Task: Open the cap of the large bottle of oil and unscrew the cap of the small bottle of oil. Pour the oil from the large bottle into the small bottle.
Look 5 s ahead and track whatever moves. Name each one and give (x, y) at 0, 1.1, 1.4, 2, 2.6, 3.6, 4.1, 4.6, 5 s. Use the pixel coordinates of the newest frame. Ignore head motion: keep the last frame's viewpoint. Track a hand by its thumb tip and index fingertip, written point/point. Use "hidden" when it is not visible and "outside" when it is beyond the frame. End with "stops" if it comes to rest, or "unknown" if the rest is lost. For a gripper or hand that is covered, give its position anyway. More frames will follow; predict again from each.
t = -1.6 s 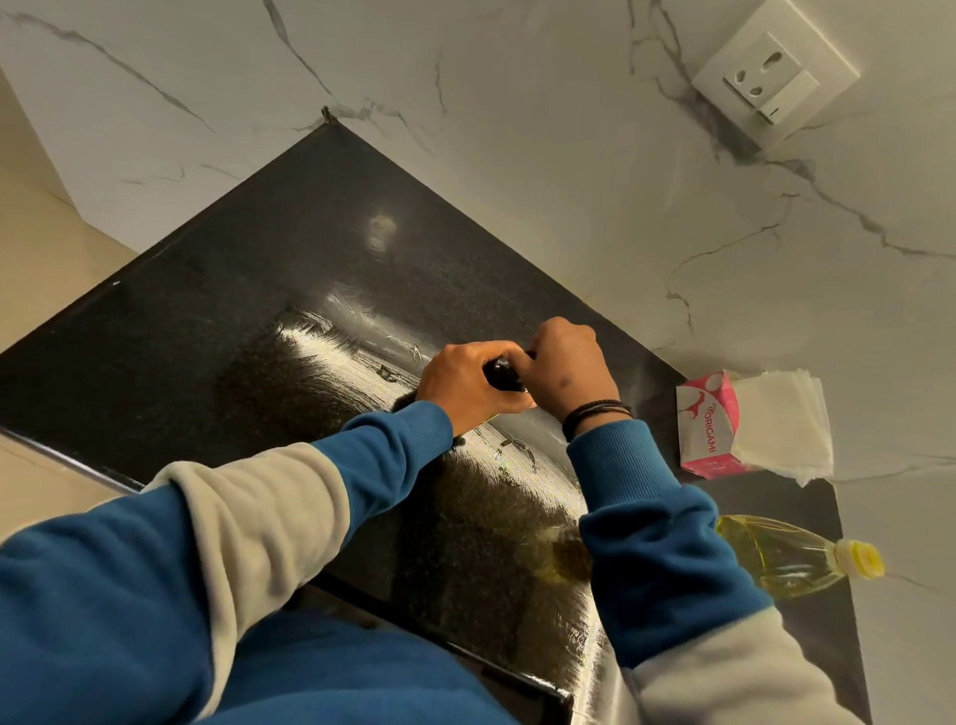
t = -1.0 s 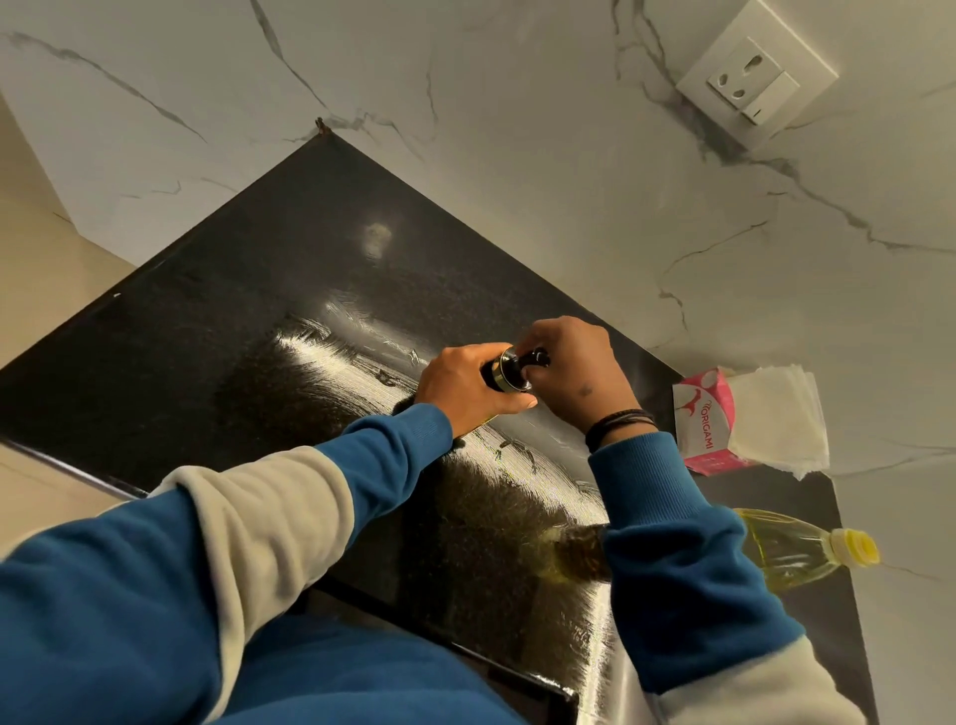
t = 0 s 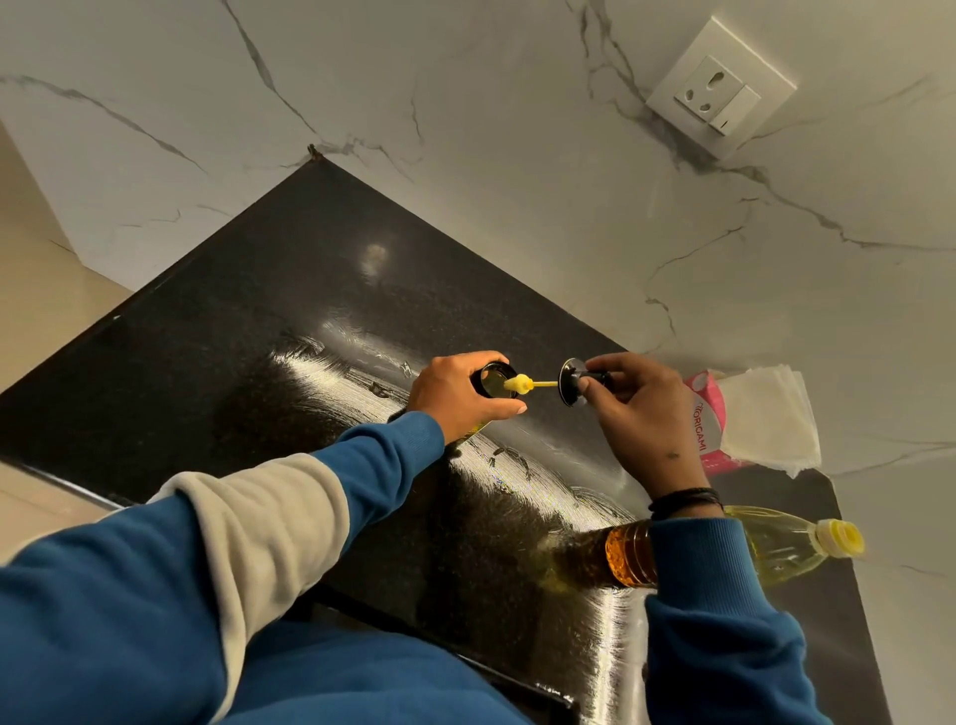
black sprayer cap with yellow dip tube: (571, 381) (579, 388) (594, 404) (576, 403) (590, 423) (604, 465) (559, 494) (553, 493) (560, 498)
left hand: (526, 405)/(507, 372) (526, 405)/(509, 367) (526, 404)/(506, 367) (527, 405)/(508, 370) (527, 405)/(507, 368) (592, 449)/(588, 455) (551, 490)/(548, 476) (539, 486)/(545, 470) (553, 472)/(559, 463)
right hand: (580, 379)/(584, 362) (594, 391)/(597, 372) (615, 399)/(610, 393) (593, 398)/(591, 387) (604, 423)/(606, 405) (608, 479)/(610, 486) (551, 506)/(557, 512) (542, 501)/(549, 507) (553, 507)/(568, 514)

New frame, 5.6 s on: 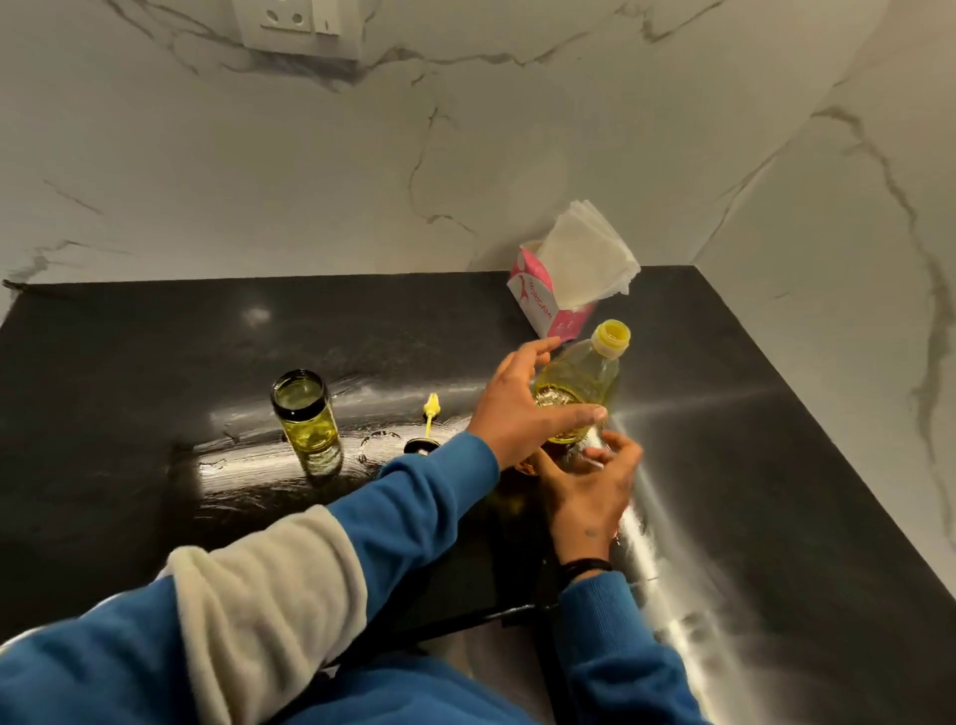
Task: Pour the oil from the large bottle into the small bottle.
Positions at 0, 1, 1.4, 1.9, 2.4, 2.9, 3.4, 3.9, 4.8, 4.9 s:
large plastic oil bottle: (568, 398) (477, 373) (414, 428) stops
left hand: (602, 413)/(563, 342) (515, 380)/(449, 317) (445, 426)/(375, 378) (431, 418)/(354, 385) (423, 417)/(334, 390) (414, 412)/(327, 396) (411, 408)/(326, 395) stops
right hand: (529, 449)/(592, 434) (455, 448)/(503, 350) (394, 494)/(403, 362) (403, 485)/(388, 358) (410, 481)/(380, 365) (405, 483)/(368, 363) (399, 483)/(363, 362) stops

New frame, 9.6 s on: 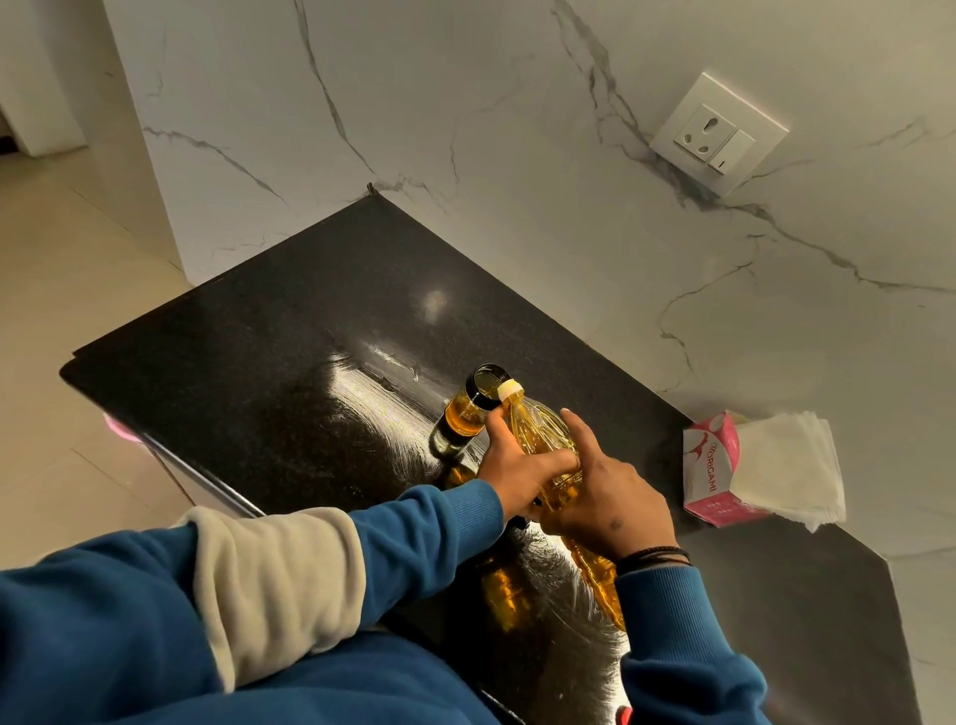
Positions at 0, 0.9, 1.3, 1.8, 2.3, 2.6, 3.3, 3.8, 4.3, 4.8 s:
large plastic oil bottle: (562, 487) (552, 478) (541, 474) (532, 473) (524, 469) (522, 472) (516, 471) (507, 462) (509, 453) (596, 476)
left hand: (572, 457)/(507, 402) (576, 457)/(511, 400) (571, 457)/(510, 396) (567, 458)/(507, 397) (565, 456)/(508, 396) (563, 460)/(504, 399) (556, 464)/(503, 401) (559, 457)/(509, 394) (560, 467)/(522, 415) (626, 519)/(617, 427)
right hand: (520, 515)/(563, 406) (521, 512)/(562, 405) (515, 515)/(559, 407) (510, 516)/(557, 408) (506, 513)/(555, 408) (503, 513)/(555, 409) (500, 513)/(554, 412) (495, 510)/(555, 412) (485, 500)/(560, 407) (547, 506)/(662, 452)

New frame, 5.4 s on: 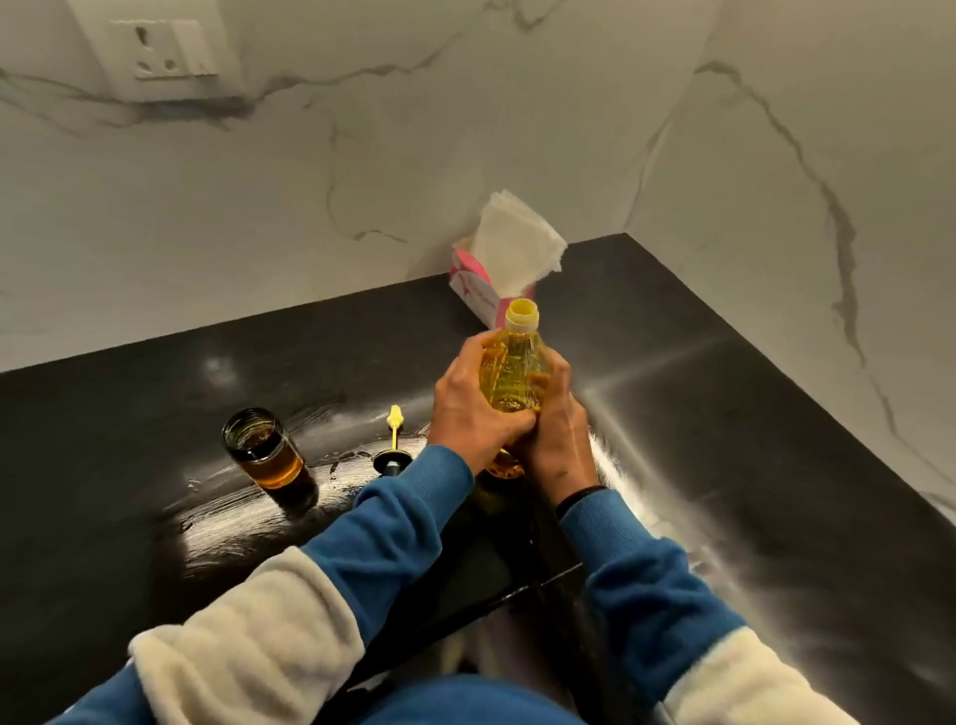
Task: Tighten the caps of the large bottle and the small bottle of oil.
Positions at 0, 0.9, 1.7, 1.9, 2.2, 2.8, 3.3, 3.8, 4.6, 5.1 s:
large plastic oil bottle: (512, 389) (566, 386) (566, 386) (566, 386) (557, 391) (548, 393) (540, 391) (533, 392) stops
red bottle cap: hidden (584, 496) (600, 407) (592, 353) (569, 291) (544, 312) (544, 306) (534, 315) stops
left hand: (534, 413)/(508, 338) (545, 487)/(557, 481) (575, 413)/(586, 399) (568, 359)/(592, 349) (544, 333)/(520, 295) (565, 335)/(563, 316) (557, 340)/(565, 316) (552, 340)/(555, 309) (544, 339)/(553, 305) (540, 340)/(547, 308)
right hand: (555, 348)/(513, 362) (562, 506)/(567, 469) (590, 412)/(608, 379) (580, 360)/(596, 333) (557, 305)/(560, 264) (536, 318)/(527, 302) (527, 315)/(528, 288) (541, 323)/(533, 299) (544, 329)/(535, 298) (542, 332)/(537, 302)

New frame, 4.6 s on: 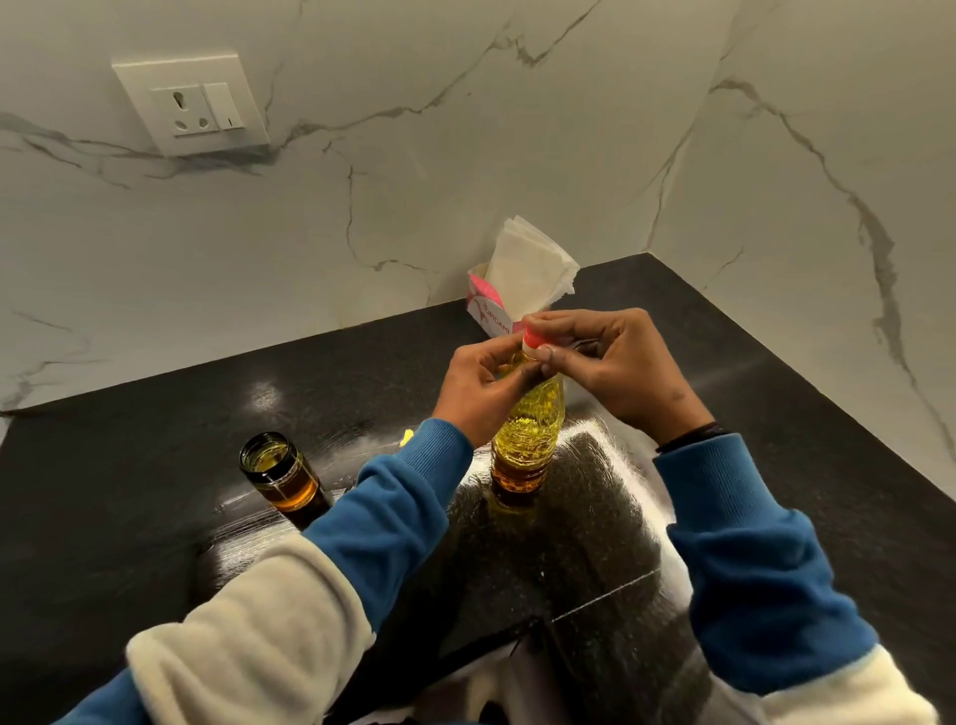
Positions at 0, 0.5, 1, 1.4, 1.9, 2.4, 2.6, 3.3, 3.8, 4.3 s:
black sprayer cap with yellow dip tube: (406, 441) (406, 441) (406, 441) (406, 441) (404, 483) (377, 455) (326, 430) (246, 440) (249, 450) (252, 452)
large plastic oil bottle: (527, 419) (529, 419) (526, 428) (502, 407) stops
left hand: (543, 362)/(551, 328) (539, 364)/(546, 331) (542, 362)/(536, 330) (400, 431)/(393, 413) (395, 478)/(394, 471) (369, 463)/(367, 448) (317, 445)/(313, 431) (258, 480)/(203, 456) (286, 460)/(255, 429) (284, 460)/(253, 429)
right hand: (541, 353)/(532, 322) (539, 356)/(534, 326) (534, 354)/(535, 327) (511, 378)/(511, 360) (405, 488)/(421, 498) (381, 470)/(387, 461) (342, 445)/(345, 427) (253, 434)/(243, 408) (260, 442)/(243, 430) (249, 445)/(256, 434)

